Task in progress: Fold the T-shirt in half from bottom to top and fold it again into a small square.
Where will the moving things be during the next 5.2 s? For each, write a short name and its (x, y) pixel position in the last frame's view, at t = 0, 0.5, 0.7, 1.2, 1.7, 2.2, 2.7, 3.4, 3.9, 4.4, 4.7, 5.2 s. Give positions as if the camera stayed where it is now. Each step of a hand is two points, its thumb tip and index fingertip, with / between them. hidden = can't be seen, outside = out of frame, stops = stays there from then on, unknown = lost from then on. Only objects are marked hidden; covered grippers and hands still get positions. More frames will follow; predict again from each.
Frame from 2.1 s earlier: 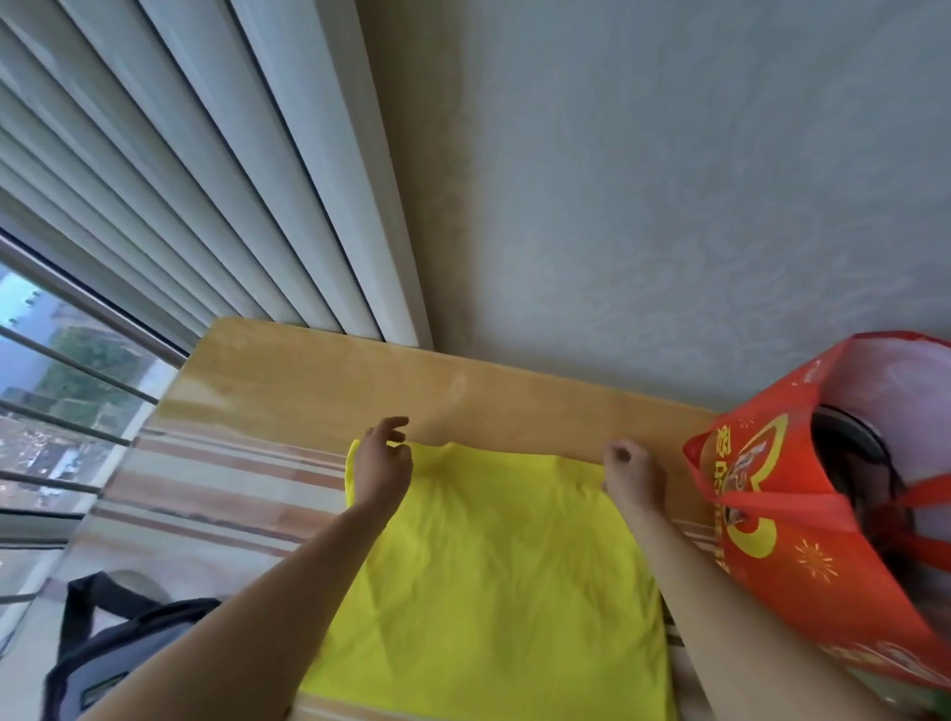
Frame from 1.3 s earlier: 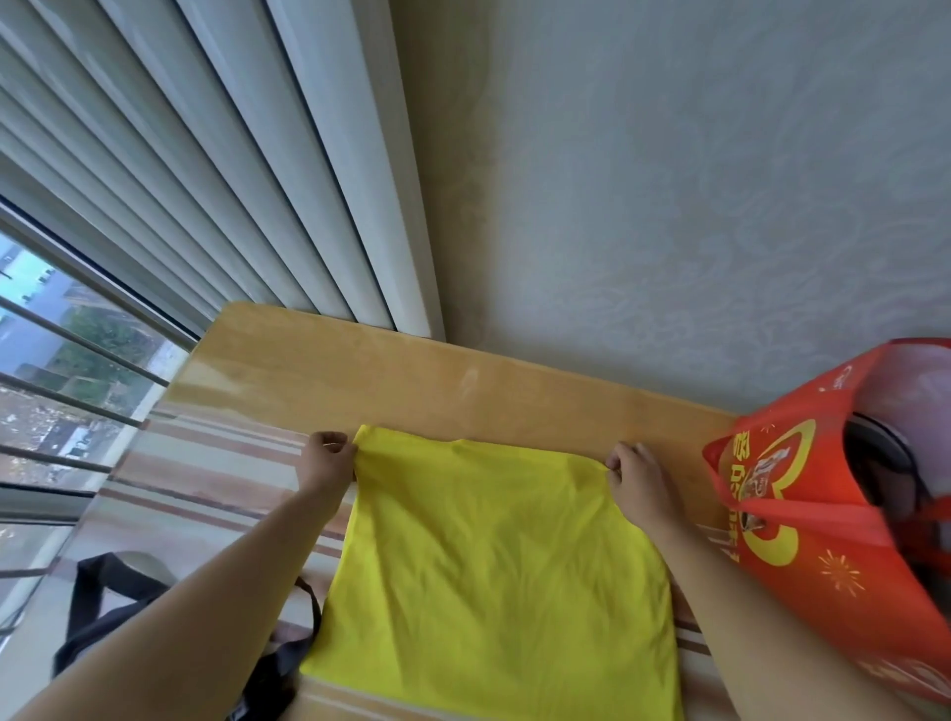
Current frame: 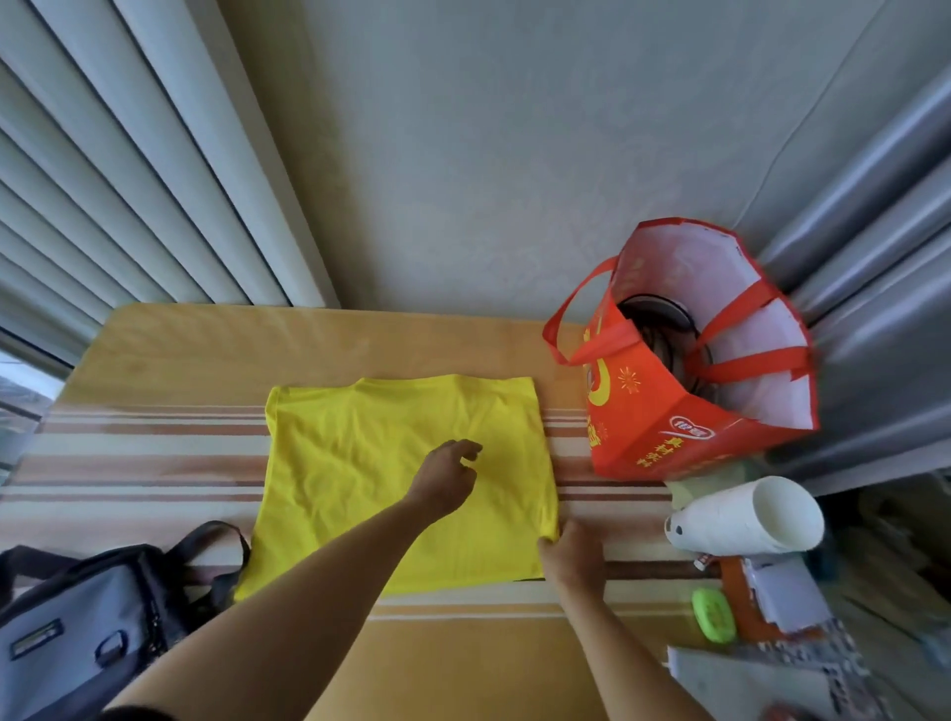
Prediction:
yellow T-shirt: (401, 479) (402, 466) (392, 466) (372, 470) (377, 482) (357, 505) (351, 494) (372, 500) (405, 485) (410, 493) (412, 499) (410, 489)
left hand: (461, 473)/(479, 451) (550, 435)/(506, 436) (507, 429)/(493, 419) (448, 421)/(442, 433) (370, 464)/(367, 451) (268, 523)/(254, 511) (265, 523)/(249, 528) (258, 566)/(242, 553) (358, 575)/(348, 561) (381, 563)/(375, 566) (384, 568)/(377, 572) (337, 582)/(337, 586)
right hand: (544, 539)/(554, 538) (497, 533)/(503, 520) (487, 533)/(488, 512) (439, 559)/(435, 532) (412, 494)/(425, 502) (289, 434)/(290, 439) (288, 407)/(273, 385) (308, 419)/(291, 421) (376, 399)/(362, 406) (384, 435)/(373, 428) (379, 471)/(363, 454) (468, 533)/(498, 529)

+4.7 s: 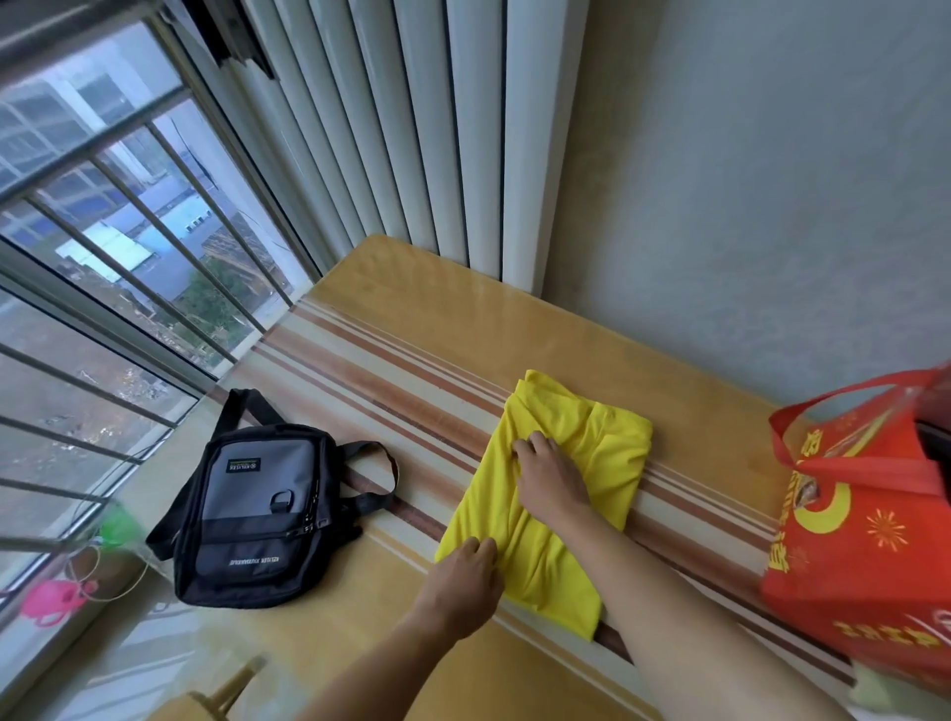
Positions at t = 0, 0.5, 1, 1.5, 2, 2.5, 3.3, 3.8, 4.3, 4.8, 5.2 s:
yellow T-shirt: (547, 513) (549, 505) (537, 548) (552, 513) (570, 465) (572, 459) (567, 464) (559, 485) (561, 472) stops
left hand: (498, 564)/(489, 562) (453, 550)/(451, 553) (438, 626)/(437, 618) (470, 518)/(472, 534) (507, 404)/(510, 417) (528, 421)/(523, 401) (492, 484)/(494, 481) (469, 493)/(460, 497) (492, 409)/(489, 412) (562, 479)/(570, 437) (543, 461)/(557, 428)
right hand: (526, 469)/(517, 446) (589, 578)/(620, 592) (588, 671)/(592, 673) (644, 587)/(618, 575) (651, 449)/(653, 454) (630, 442)/(628, 445) (619, 542)/(633, 545) (629, 558)/(640, 555) (653, 466)/(658, 476) (565, 468)/(581, 437) (587, 471)/(594, 441)

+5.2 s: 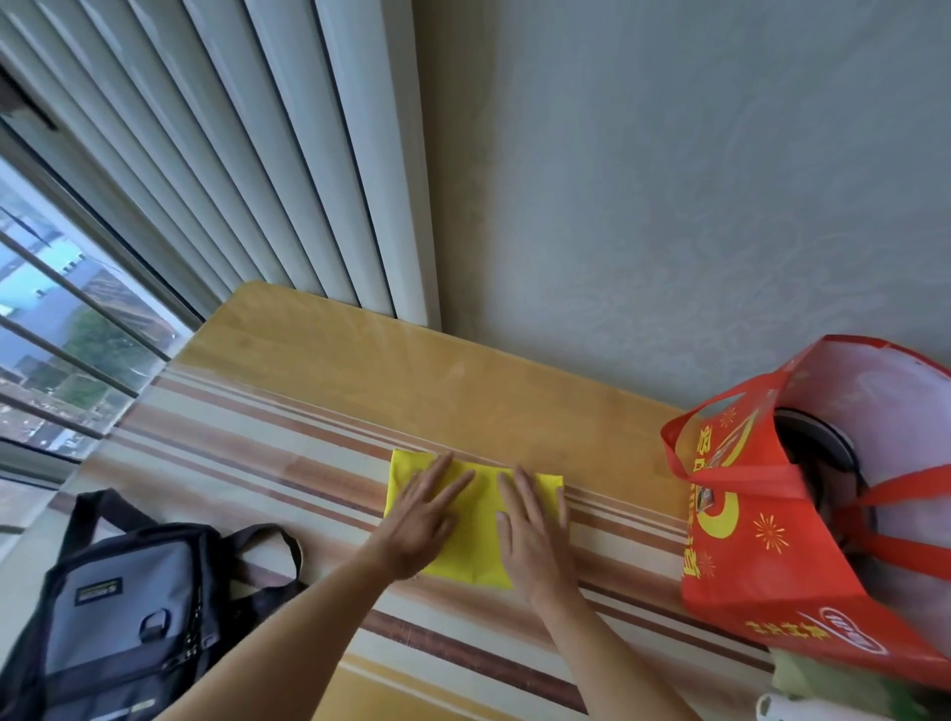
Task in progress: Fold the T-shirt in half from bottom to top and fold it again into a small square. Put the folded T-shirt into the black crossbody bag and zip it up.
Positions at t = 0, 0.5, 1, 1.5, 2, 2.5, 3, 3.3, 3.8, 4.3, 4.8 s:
yellow T-shirt: (475, 520) (465, 551) (456, 614) (404, 648) (381, 628) (390, 626) (368, 631) (369, 618) (326, 629) stops
black and grey crossbody bag: (131, 624) (131, 624) (131, 624) (131, 624) (131, 624) (131, 624) (131, 624) (131, 624) (146, 623) (157, 554) (175, 543)
left hand: (456, 511)/(468, 471) (406, 544)/(396, 555) (426, 640)/(436, 606) (423, 560)/(446, 573) (381, 602)/(372, 587) (389, 615)/(379, 595) (355, 584)/(354, 561) (349, 568)/(348, 559) outside/(200, 655) (162, 600)/(148, 601) (131, 676)/(170, 586)
right hand: (503, 512)/(507, 477) (513, 551)/(538, 565) (507, 598)/(542, 586) (446, 604)/(457, 580) (421, 622)/(405, 604) (435, 590)/(426, 587) (404, 581)/(404, 563) (408, 570)/(409, 547) (267, 568)/(281, 574) (230, 536)/(243, 523) (249, 535)/(236, 516)

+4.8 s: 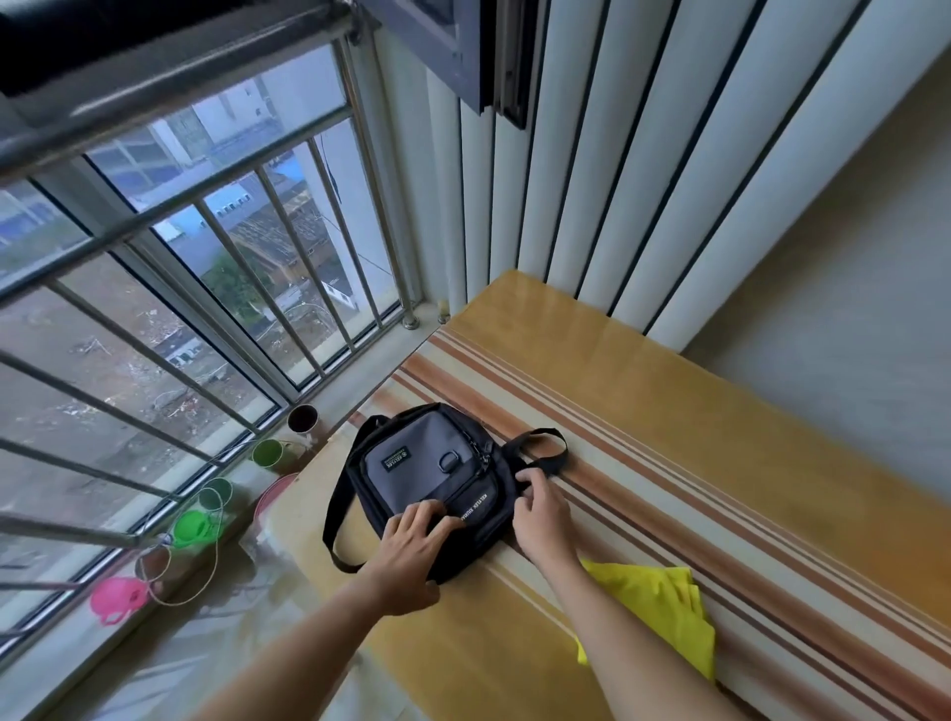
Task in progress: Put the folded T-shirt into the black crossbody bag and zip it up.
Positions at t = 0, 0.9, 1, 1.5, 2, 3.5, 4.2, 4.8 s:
black and grey crossbody bag: (431, 483) (433, 489) (436, 493) (442, 484) (438, 482) (449, 464) (445, 464) (443, 477)
left hand: (431, 589)/(459, 523) (483, 475)/(506, 438) (491, 465)/(511, 443) (497, 433)/(502, 433) (507, 450)/(517, 452) (514, 463)/(497, 481) (503, 443)/(488, 469) (416, 443)/(415, 466)
right hand: (528, 501)/(515, 480) (521, 465)/(521, 464) (522, 468)/(521, 467) (541, 490)/(542, 491) (544, 479)/(539, 479) (527, 504)/(528, 500) (487, 548)/(486, 553) (513, 545)/(497, 499)

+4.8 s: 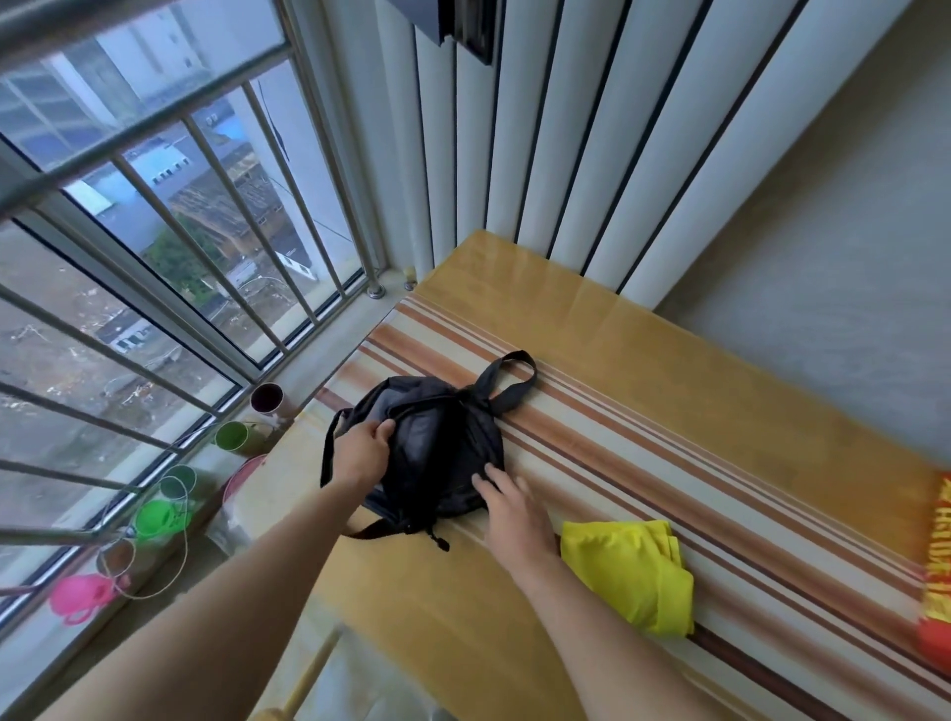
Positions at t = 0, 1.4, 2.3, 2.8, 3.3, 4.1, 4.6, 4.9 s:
yellow T-shirt: (630, 572) (552, 502) (492, 478) (495, 490) (486, 482) (503, 483) hidden hidden
black and grey crossbody bag: (421, 450) (442, 506) (413, 492) (416, 498) (420, 491) (432, 488) (435, 498) (435, 498)
left hand: (390, 419)/(391, 442) (455, 490)/(441, 517) (458, 464)/(445, 497) (458, 466)/(464, 474) (452, 464)/(453, 457) (487, 501)/(480, 445) (465, 534)/(460, 480) (422, 580)/(451, 503)
right hand: (497, 514)/(478, 469) (546, 496)/(551, 482) (473, 488)/(496, 438) (485, 506)/(495, 441) (483, 502)/(485, 443) (497, 520)/(495, 497) (516, 515)/(511, 540) (485, 589)/(486, 585)

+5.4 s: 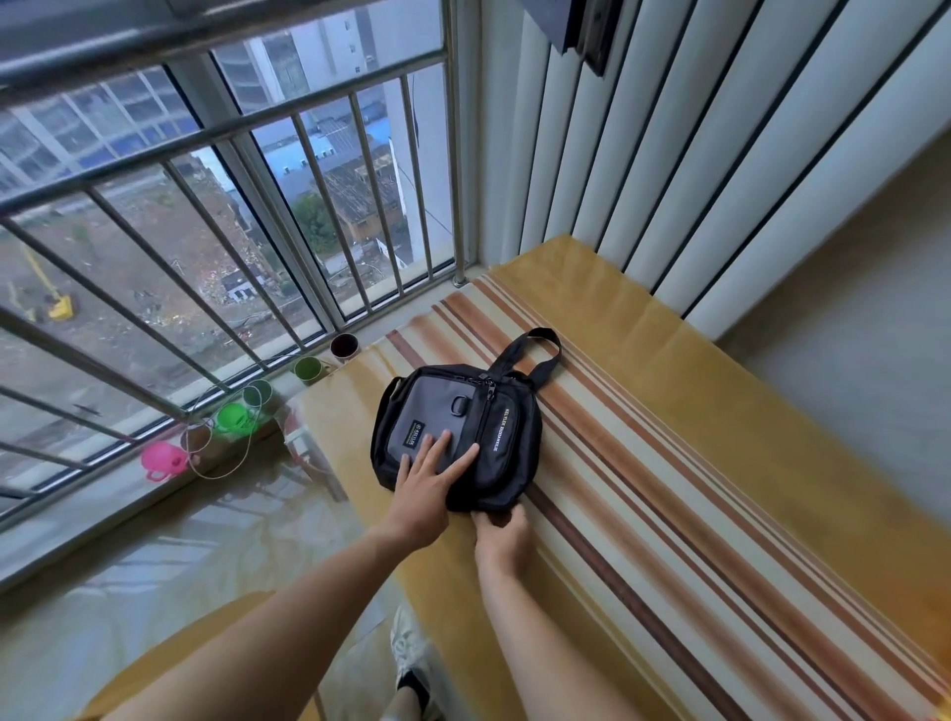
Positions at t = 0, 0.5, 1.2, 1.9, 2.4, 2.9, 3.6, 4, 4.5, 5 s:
black and grey crossbody bag: (458, 436) (458, 436) (459, 432) (460, 426) (461, 428) (458, 425) (474, 452) (472, 451) (472, 450) (458, 465)
left hand: (424, 497)/(475, 440) (438, 513)/(468, 446) (471, 490)/(468, 442) (456, 491)/(476, 435) (426, 485)/(472, 434) (422, 489)/(464, 437) (457, 545)/(462, 536) (522, 484)/(521, 421) (517, 481)/(521, 421) (464, 460)/(471, 434)
right hand: (475, 511)/(488, 510) (476, 514)/(494, 515) (485, 508)/(499, 499) (476, 499)/(475, 505) (504, 506)/(508, 516) (530, 490)/(532, 494) (573, 466)/(572, 470) (567, 458)/(563, 458) (559, 419)/(552, 418) (480, 434)/(499, 442)

